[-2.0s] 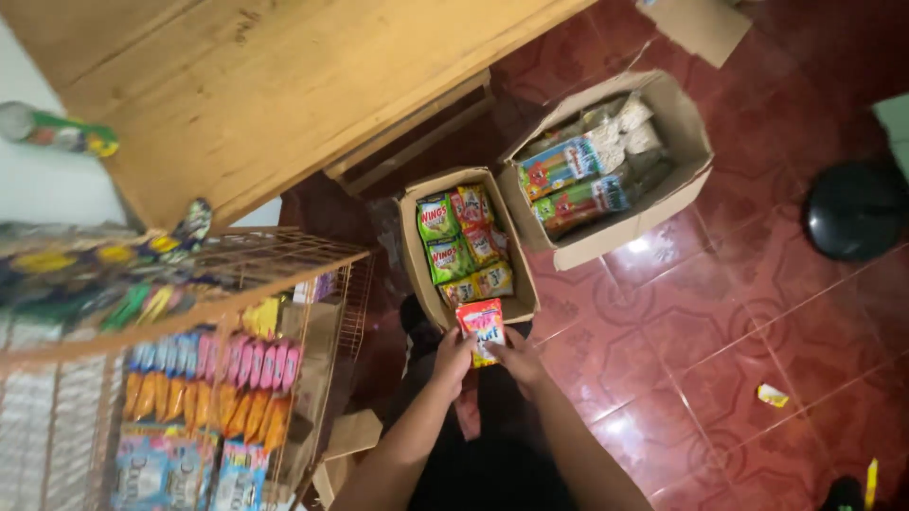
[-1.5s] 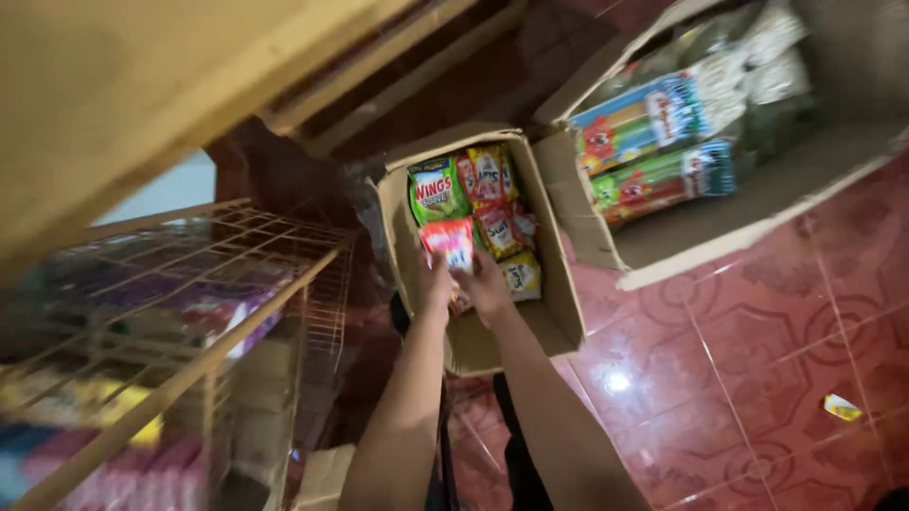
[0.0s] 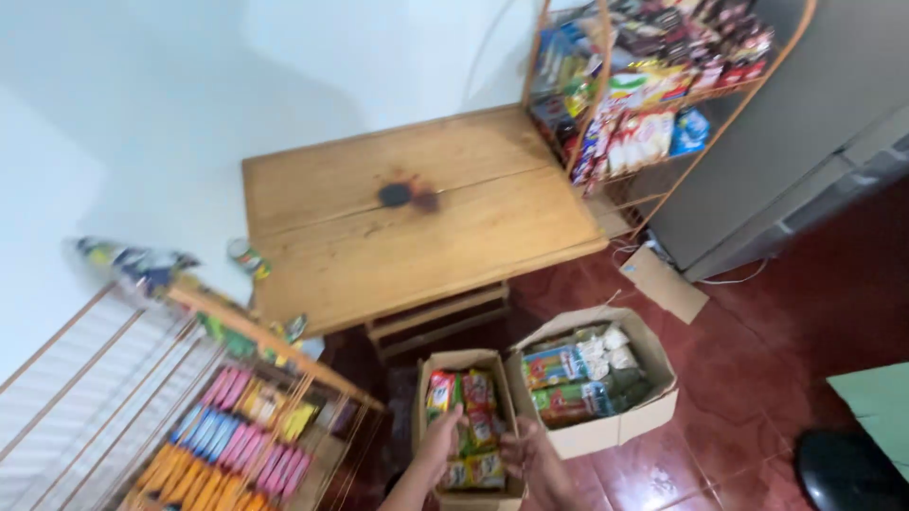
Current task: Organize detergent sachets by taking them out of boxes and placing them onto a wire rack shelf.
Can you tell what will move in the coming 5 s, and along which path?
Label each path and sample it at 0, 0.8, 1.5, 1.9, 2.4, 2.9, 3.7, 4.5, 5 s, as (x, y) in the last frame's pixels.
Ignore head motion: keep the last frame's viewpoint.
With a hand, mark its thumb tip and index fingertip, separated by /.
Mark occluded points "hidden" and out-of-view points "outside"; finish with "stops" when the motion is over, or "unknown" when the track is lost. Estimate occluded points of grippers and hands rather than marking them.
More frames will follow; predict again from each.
narrow folded blue Downy sachet pack: outside outside outside outside outside outside (340, 462) (463, 405) (450, 432)
left hand: (458, 408)/(464, 423) outside (283, 492)/(289, 493) outside outside outside outside/(255, 499) (390, 403)/(400, 401) (413, 398)/(411, 387)
right hand: (534, 430)/(516, 426) (439, 449)/(432, 484) (327, 476)/(321, 490) (262, 500)/outside outside outside (324, 450)/(319, 448) (518, 401)/(500, 388) (494, 436)/(489, 440)

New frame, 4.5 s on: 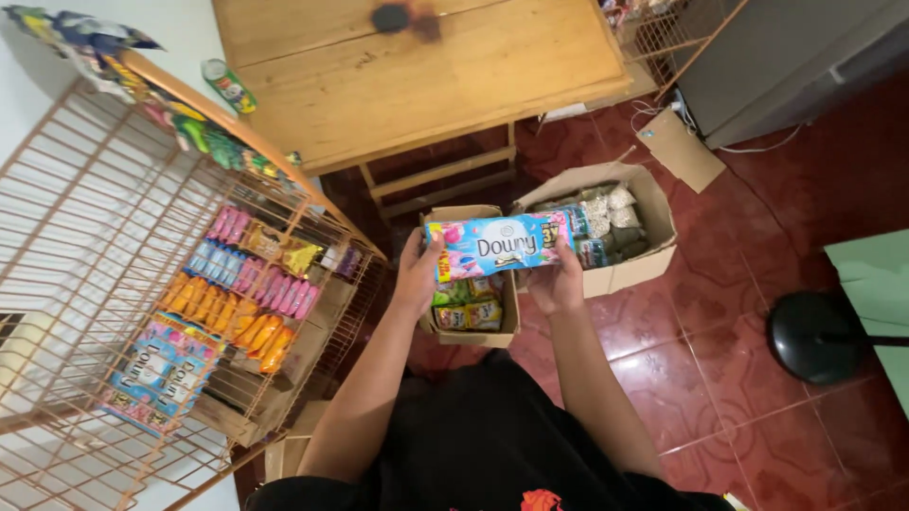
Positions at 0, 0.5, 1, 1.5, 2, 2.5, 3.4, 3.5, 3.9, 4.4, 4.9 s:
narrow folded blue Downy sachet pack: (500, 246) (486, 270) (487, 268) (484, 248) (437, 241) stops
blue Downy sachet strip: (179, 383) (179, 383) (179, 383) (179, 383) (179, 383) (179, 383) (179, 383) (179, 383) (179, 383) (179, 383) (132, 362)
left hand: (436, 234)/(443, 234) (454, 234)/(450, 226) (483, 238)/(479, 229) (484, 230)/(480, 222) (480, 242)/(476, 234) (467, 273)/(464, 274) (354, 281)/(358, 280) (322, 298)/(328, 296) (215, 355)/(225, 354) (147, 420)/(151, 415) (106, 419)/(108, 419)
right hand: (563, 238)/(544, 226) (531, 273)/(525, 277) (518, 283)/(510, 283) (492, 264)/(500, 263) (494, 274)/(495, 277) (493, 278)/(489, 276) (411, 245)/(398, 250) (382, 251)/(370, 259) (280, 306)/(270, 317) (173, 386)/(172, 387) (129, 349)/(131, 356)

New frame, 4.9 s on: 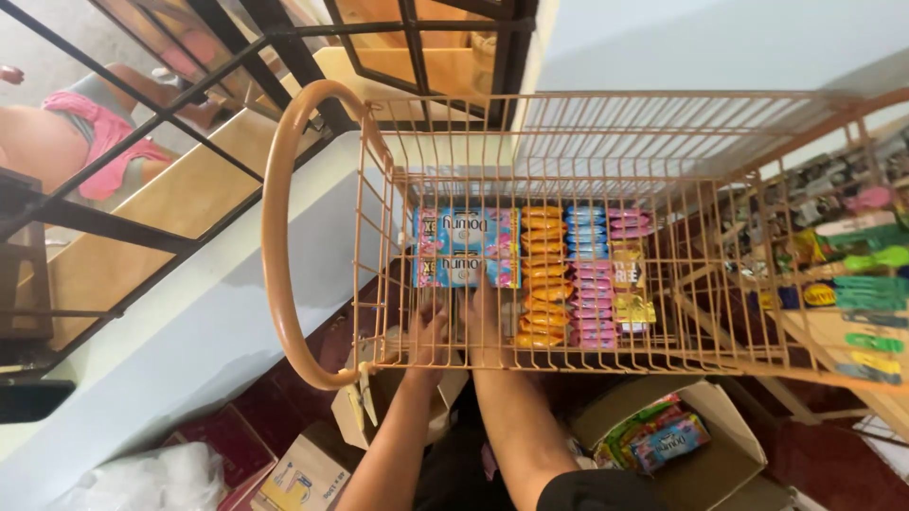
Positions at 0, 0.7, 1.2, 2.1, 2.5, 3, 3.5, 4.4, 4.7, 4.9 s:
blue Downy sachet strip: (466, 236) (465, 288) (473, 384) outside outside outside outside (716, 361) (638, 252) (608, 245)
blue Downy sachet strip: (466, 270) (460, 319) (492, 425) outside outside outside outside outside outside (793, 483)
left hand: (442, 311)/(436, 302) (427, 316)/(429, 312) (420, 360)/(461, 381) outside outside outside outside (746, 426)/(756, 381) (663, 274)/(663, 249) (587, 265)/(543, 216)
right hand: (479, 268)/(472, 268) (474, 320)/(469, 309) (506, 420)/(487, 390) outside outside outside outside outside (877, 507)/(841, 452) (849, 482)/(818, 432)

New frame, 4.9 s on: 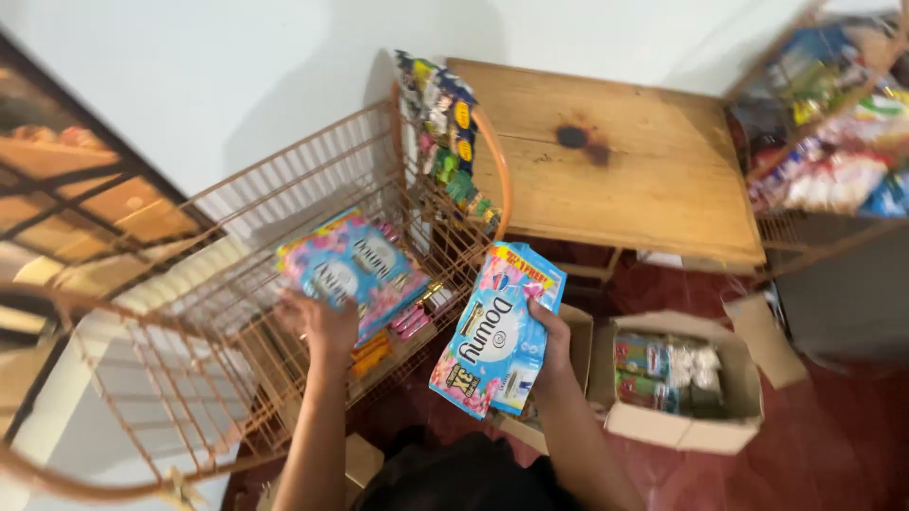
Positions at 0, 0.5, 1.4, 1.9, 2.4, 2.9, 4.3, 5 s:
blue Downy sachet strip: (497, 331) (551, 377) (700, 435) (680, 404) (723, 394) (755, 408) (791, 442) (841, 502)
left hand: (349, 296)/(283, 293) (540, 353)/(551, 339) (643, 381)/(659, 391) (703, 397)/(720, 399) (739, 376)/(742, 381) (722, 359)/(711, 342) (772, 374)/(754, 355) outside
right hand: (533, 301)/(513, 285) (599, 355)/(590, 338) (833, 482)/(792, 447) (717, 445)/(714, 431) (719, 444)/(758, 422) (788, 435)/(767, 436) (849, 488)/(857, 486) outside

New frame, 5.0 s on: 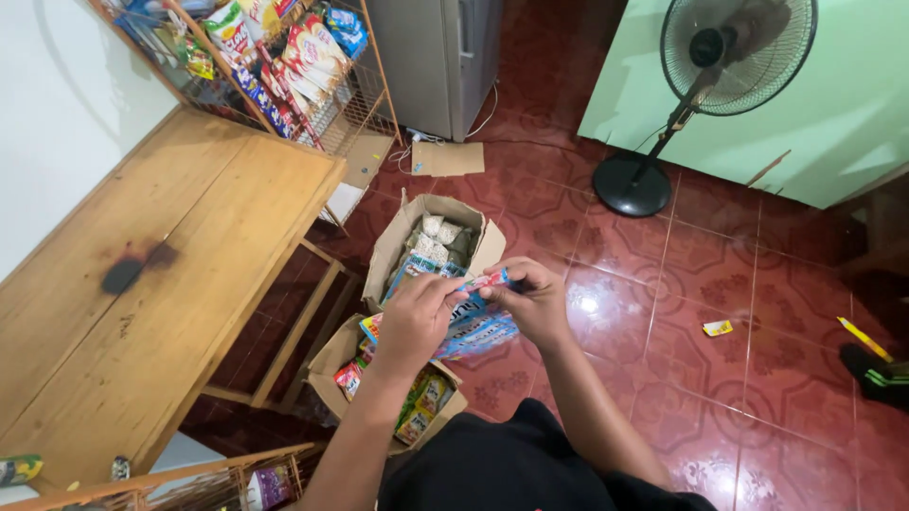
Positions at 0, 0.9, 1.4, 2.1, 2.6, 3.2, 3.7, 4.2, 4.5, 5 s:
blue Downy sachet strip: (462, 312) (464, 323) (464, 311) (426, 343) (426, 340) (423, 323) (429, 312) (417, 291) (413, 312) (439, 337)
left hand: (466, 295)/(460, 281) (462, 294)/(450, 284) (446, 297)/(437, 294) (396, 324)/(383, 319) (365, 319)/(363, 312) (398, 334)/(393, 317) (394, 298)/(403, 291) (368, 297)/(379, 275) (387, 333)/(402, 295) (405, 364)/(419, 335)
right hand: (486, 293)/(500, 288) (490, 276)/(482, 275) (494, 272)/(486, 270) (446, 308)/(445, 300) (453, 301)/(449, 296) (448, 284)/(447, 278) (467, 255)/(463, 246) (473, 292)/(464, 278) (462, 297)/(458, 284) (462, 295)/(474, 252)

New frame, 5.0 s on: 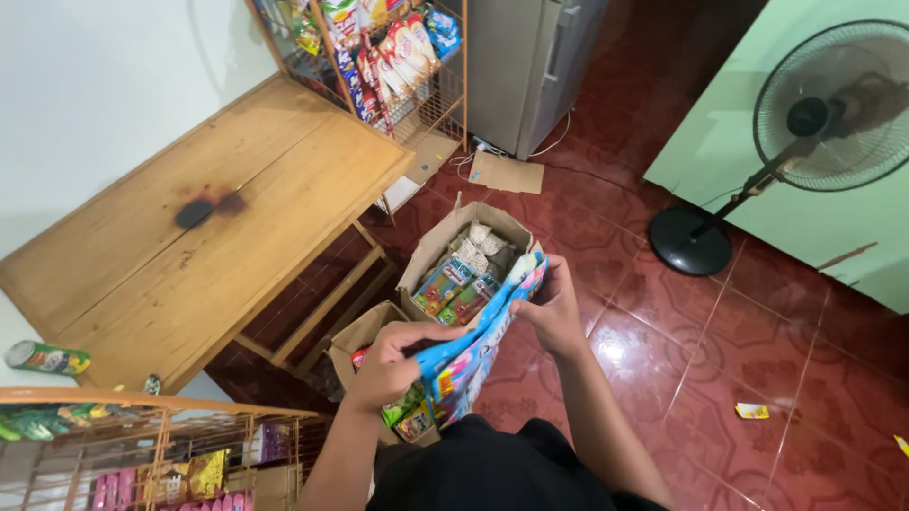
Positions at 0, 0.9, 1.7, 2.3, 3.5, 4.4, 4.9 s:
blue Downy sachet strip: (480, 338) (510, 326) (472, 331) (491, 344) (477, 365) (474, 364) (475, 353)
left hand: (443, 355)/(464, 331) (490, 325)/(490, 312) (465, 347)/(456, 325) (480, 336)/(482, 323) (476, 345)/(472, 334) (470, 340)/(470, 339) (470, 335)/(466, 332)
right hand: (510, 304)/(531, 266) (504, 310)/(547, 288) (484, 341)/(481, 331) (487, 344)/(491, 334) (496, 337)/(499, 332) (491, 326)/(484, 320) (490, 321)/(485, 319)

